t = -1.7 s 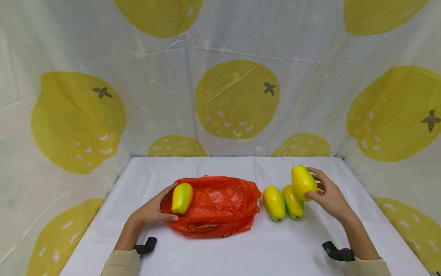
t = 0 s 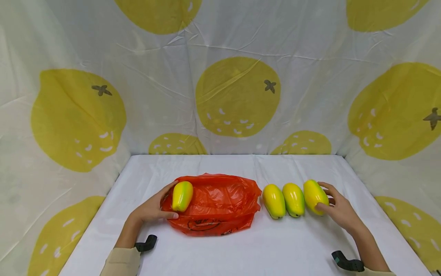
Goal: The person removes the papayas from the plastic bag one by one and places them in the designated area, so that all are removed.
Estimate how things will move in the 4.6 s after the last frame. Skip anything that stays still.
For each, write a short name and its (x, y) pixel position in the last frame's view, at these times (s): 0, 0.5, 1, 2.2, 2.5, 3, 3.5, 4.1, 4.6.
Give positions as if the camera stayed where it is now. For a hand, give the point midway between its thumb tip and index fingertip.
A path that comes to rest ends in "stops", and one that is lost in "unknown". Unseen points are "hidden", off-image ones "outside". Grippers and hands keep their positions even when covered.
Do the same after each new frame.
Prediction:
right hand: (313, 194) (312, 196) (311, 198) (313, 193) (315, 187) (314, 182) (303, 178) (284, 178) (273, 177)

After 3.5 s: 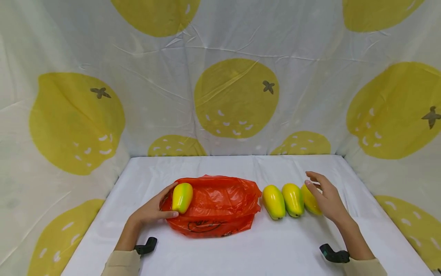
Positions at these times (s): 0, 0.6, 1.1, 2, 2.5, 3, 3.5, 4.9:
right hand: (302, 178) (284, 179) (272, 178) (245, 178) (231, 182) (225, 184) (218, 185) (186, 194)

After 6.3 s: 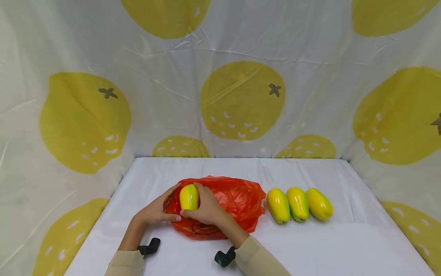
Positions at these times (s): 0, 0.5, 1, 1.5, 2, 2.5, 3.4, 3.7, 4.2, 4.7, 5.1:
yellow-green papaya: (189, 199) (199, 197) (216, 192) (227, 191) (234, 189) (245, 187) (262, 187) (268, 187) (281, 187) (293, 189) (304, 187)
right hand: (183, 198) (192, 195) (210, 190) (221, 189) (229, 186) (240, 184) (258, 184) (264, 185) (277, 185) (290, 186) (301, 183)

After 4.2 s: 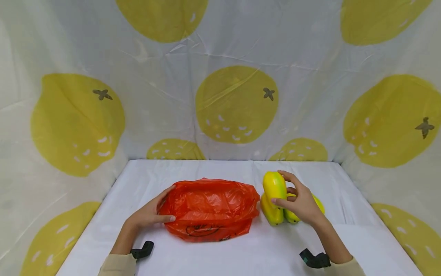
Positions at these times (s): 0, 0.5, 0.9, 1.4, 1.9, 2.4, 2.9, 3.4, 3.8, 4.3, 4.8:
yellow-green papaya: (275, 189) (286, 190) (297, 189) (310, 186) (321, 188) (331, 191) (334, 195) (332, 200) (330, 203) stops
right hand: (271, 187) (283, 187) (294, 185) (307, 181) (319, 182) (328, 185) (331, 189) (329, 193) (326, 196) (326, 199) (327, 200)

